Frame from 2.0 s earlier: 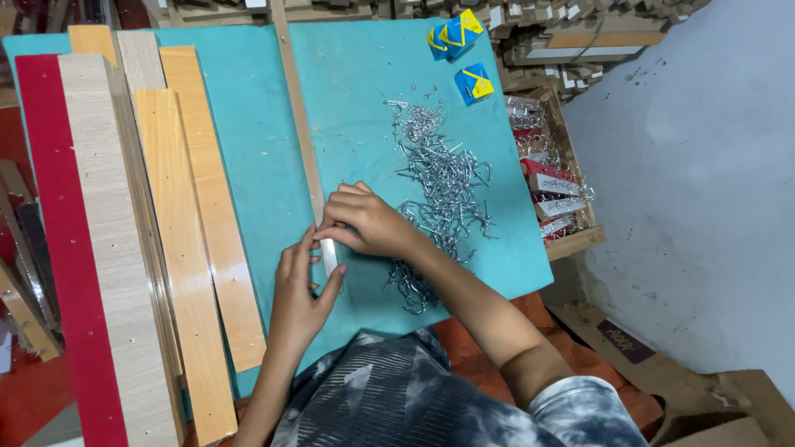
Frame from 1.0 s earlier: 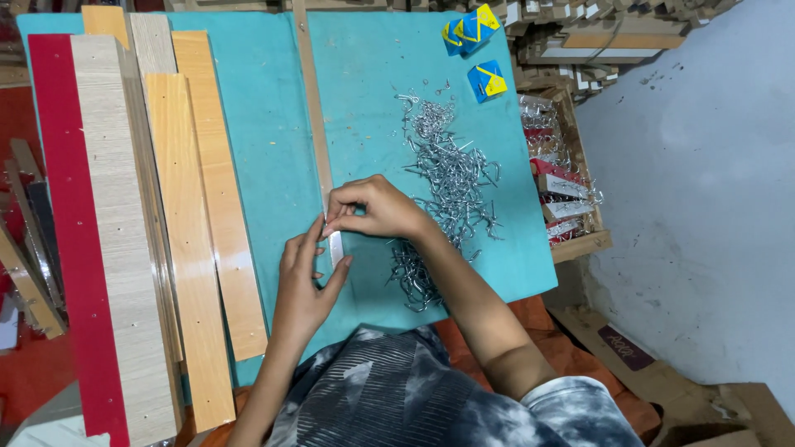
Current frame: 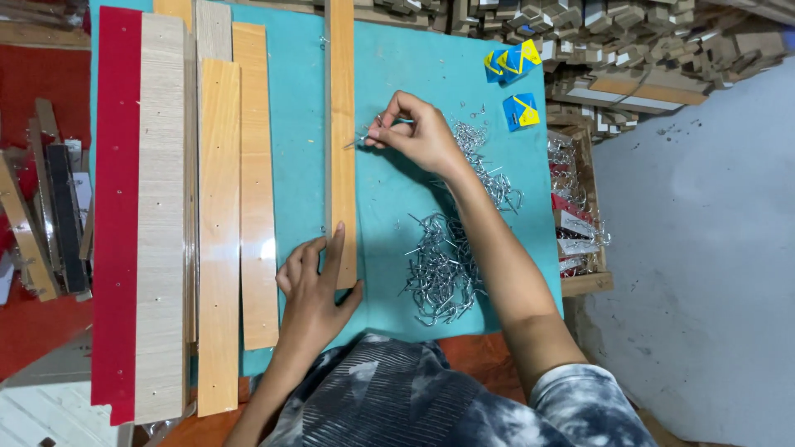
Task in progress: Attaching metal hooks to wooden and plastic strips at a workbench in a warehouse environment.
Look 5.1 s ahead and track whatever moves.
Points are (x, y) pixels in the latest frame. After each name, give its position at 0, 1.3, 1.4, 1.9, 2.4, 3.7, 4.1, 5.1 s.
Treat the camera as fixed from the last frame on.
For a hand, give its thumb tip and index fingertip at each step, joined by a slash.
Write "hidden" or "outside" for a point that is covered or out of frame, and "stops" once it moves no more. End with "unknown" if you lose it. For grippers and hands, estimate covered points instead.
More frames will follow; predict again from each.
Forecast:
metal double hook: (370, 132) (348, 132) stops
metal double hook: hidden hidden hidden (450, 188) (364, 221) hidden (352, 185) (359, 200)
right hand: (372, 134)/(381, 128) (375, 156)/(386, 122) (402, 195)/(404, 181) (448, 188)/(456, 190) (361, 222)/(359, 213) (346, 208)/(348, 215) (346, 206)/(348, 210) (345, 213)/(353, 210)

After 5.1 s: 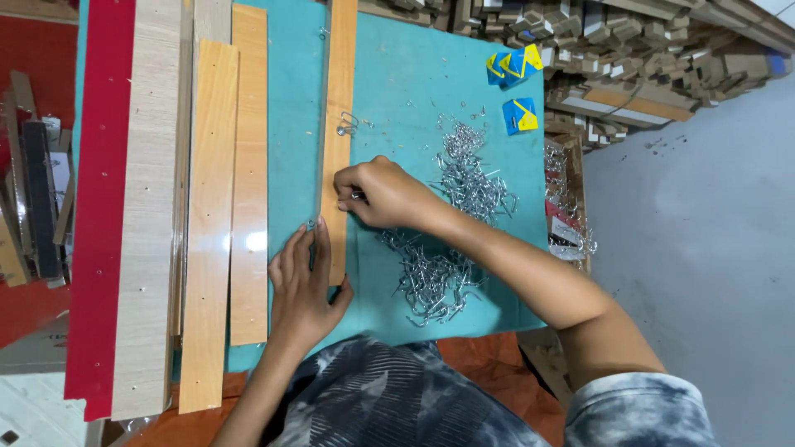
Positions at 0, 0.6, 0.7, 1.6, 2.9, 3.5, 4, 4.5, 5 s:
orange wooden strip: (338, 129) (338, 129) (338, 129) (338, 129) (338, 129) (330, 139) (337, 163) stops
metal double hook: (347, 124) (347, 124) (347, 124) (347, 124) (347, 124) (335, 133) (342, 158) stops
metal double hook: (355, 195) (346, 199) (346, 199) (346, 199) (346, 199) (332, 212) (339, 237) stops
metal double hook: hidden hidden hidden (361, 254) (350, 256) (333, 276) (339, 302) stops
metal double hook: hidden hidden hidden hidden hidden (378, 219) (389, 107) (367, 75) (365, 76)
left hand: (342, 277)/(324, 220) (343, 278)/(324, 220) (342, 278)/(323, 220) (348, 276)/(322, 216) (337, 282)/(320, 218) (336, 294)/(307, 232) (353, 316)/(315, 248) stops
right hand: (339, 209)/(347, 205) (359, 218)/(353, 177) (392, 190)/(401, 172) (352, 264)/(348, 251) (334, 255)/(352, 269) (382, 230)/(382, 220) (374, 111)/(377, 106) (359, 78)/(374, 90) (356, 78)/(372, 88)

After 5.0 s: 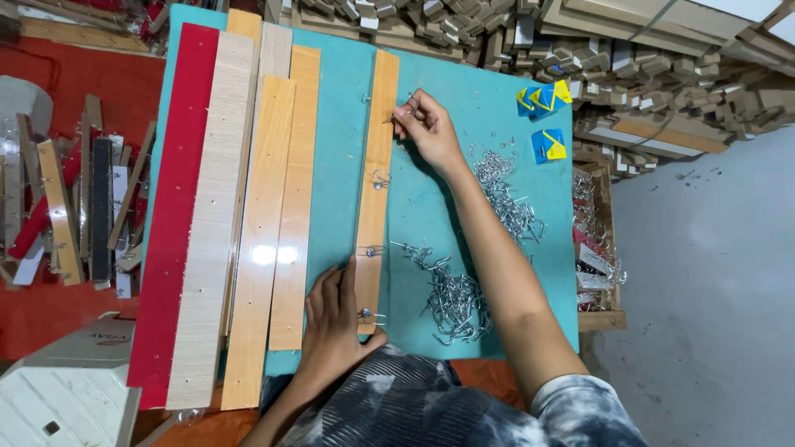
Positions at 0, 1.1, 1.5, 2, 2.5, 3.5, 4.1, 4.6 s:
metal double hook: (370, 252) (367, 250) (369, 250) (366, 268) stops
metal double hook: (370, 315) (365, 316) (365, 317) (366, 333) stops
metal double hook: (405, 108) (399, 109) (397, 106) (399, 117) (400, 117) (386, 114) (384, 131) (384, 131)
metal double hook: hidden hidden hidden hidden hidden hidden (410, 262) (430, 179)
left hand: (385, 329)/(351, 263) (381, 317)/(349, 260) (383, 312)/(350, 253) (386, 308)/(347, 243) (399, 320)/(377, 228) (399, 326)/(378, 243) (396, 323)/(383, 262) (388, 355)/(383, 268)
right hand: (397, 110)/(411, 119) (391, 112)/(409, 121) (389, 110)/(406, 114) (397, 112)/(410, 120) (399, 111)/(403, 117) (378, 121)/(394, 121) (401, 261)/(401, 261) (432, 178)/(427, 167)

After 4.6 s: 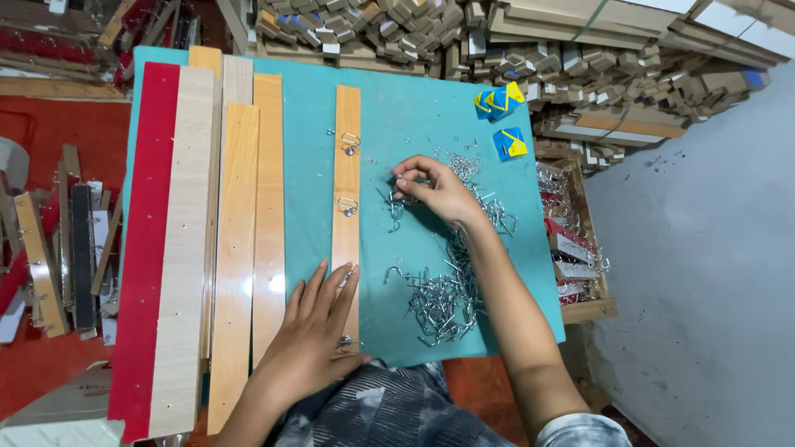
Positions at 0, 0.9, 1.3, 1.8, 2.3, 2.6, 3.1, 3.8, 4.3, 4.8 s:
orange wooden strip: (347, 211) (347, 211) (347, 211) (347, 211) (347, 211) (347, 211) (347, 211) (347, 211) (329, 211) (330, 213)
metal double hook: (338, 271) (338, 271) (338, 271) (338, 271) (338, 271) (338, 271) (338, 271) (338, 271) (329, 279) (322, 286)
metal double hook: (399, 185) (379, 160) (386, 155) (391, 172) (371, 144) (372, 107) (367, 102) (361, 96) (356, 98) (354, 83)
left hand: (374, 359)/(358, 273) (361, 285)/(343, 216) (375, 236)/(362, 183) (383, 186)/(384, 178) (370, 143)/(368, 135) (364, 142)/(348, 92) (357, 145)/(359, 124) (361, 145)/(363, 129) (363, 146)/(341, 103) (366, 133)/(325, 109)
right hand: (401, 183)/(395, 174) (387, 162)/(376, 151) (386, 157)/(380, 143) (399, 165)/(380, 141) (375, 144)/(372, 137) (372, 105)/(371, 100) (373, 103)/(374, 102) (359, 101)/(362, 100) (349, 68)/(354, 88) (352, 66)/(362, 75)

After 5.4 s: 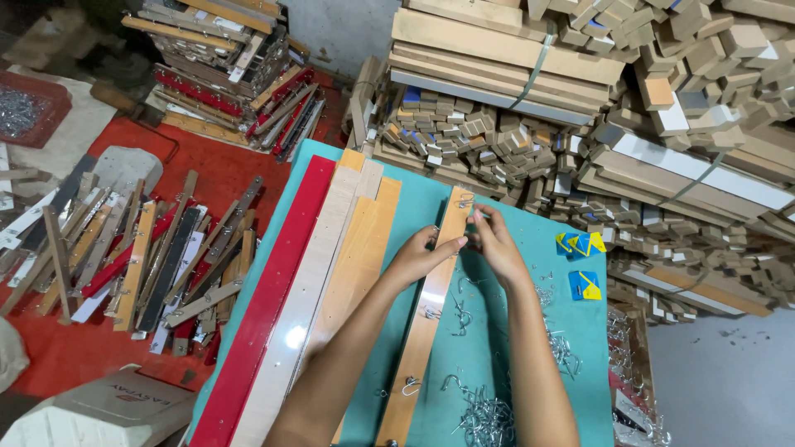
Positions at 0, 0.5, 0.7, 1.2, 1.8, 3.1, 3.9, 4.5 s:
orange wooden strip: (427, 313) (426, 314) (425, 313) (425, 313) (423, 307) (633, 370) (689, 370) (660, 373)
metal double hook: (432, 313) (431, 313) (432, 313) (430, 310) (428, 306) (667, 367) hidden hidden
metal double hook: (410, 385) (410, 386) (411, 386) (410, 383) (411, 378) (606, 387) hidden hidden
metal double hook: hidden (391, 446) (391, 446) (393, 446) (396, 441) (534, 409) hidden hidden
metal double hook: (465, 202) (464, 202) (463, 201) (462, 199) (458, 192) (760, 341) hidden hidden
left hand: (466, 241)/(453, 248) (462, 243)/(445, 249) (464, 242)/(447, 249) (464, 240)/(445, 247) (459, 231)/(440, 241) (562, 432)/(589, 360) (661, 368)/(669, 354) (626, 376)/(624, 346)
right hand: (477, 212)/(475, 206) (448, 267)/(439, 267) (435, 284)/(438, 266) (435, 302)/(432, 288) (415, 353)/(420, 309) (617, 386)/(608, 366) (707, 380)/(666, 373) (643, 382)/(614, 374)

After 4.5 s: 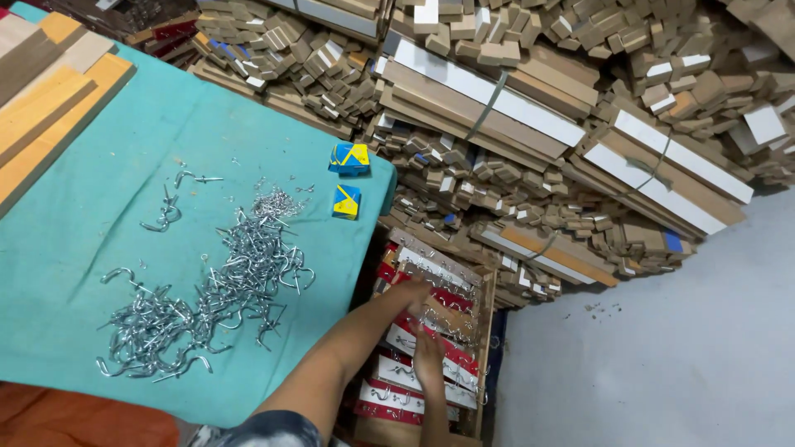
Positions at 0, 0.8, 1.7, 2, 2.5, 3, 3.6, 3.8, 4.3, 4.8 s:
pale wood-grain strip: (12, 50) (12, 50) outside outside outside outside outside outside outside (38, 67)
white laminated strip: hidden hidden hidden hidden outside (21, 147) outside outside outside outside
left hand: (414, 322)/(428, 295) (314, 250)/(335, 221) outside outside outside outside outside outside outside outside
right hand: (423, 325)/(412, 323) (400, 293)/(401, 284) outside outside outside (44, 153)/(78, 136) (22, 126)/(41, 118) outside/(32, 121) outside (64, 142)/(62, 127)

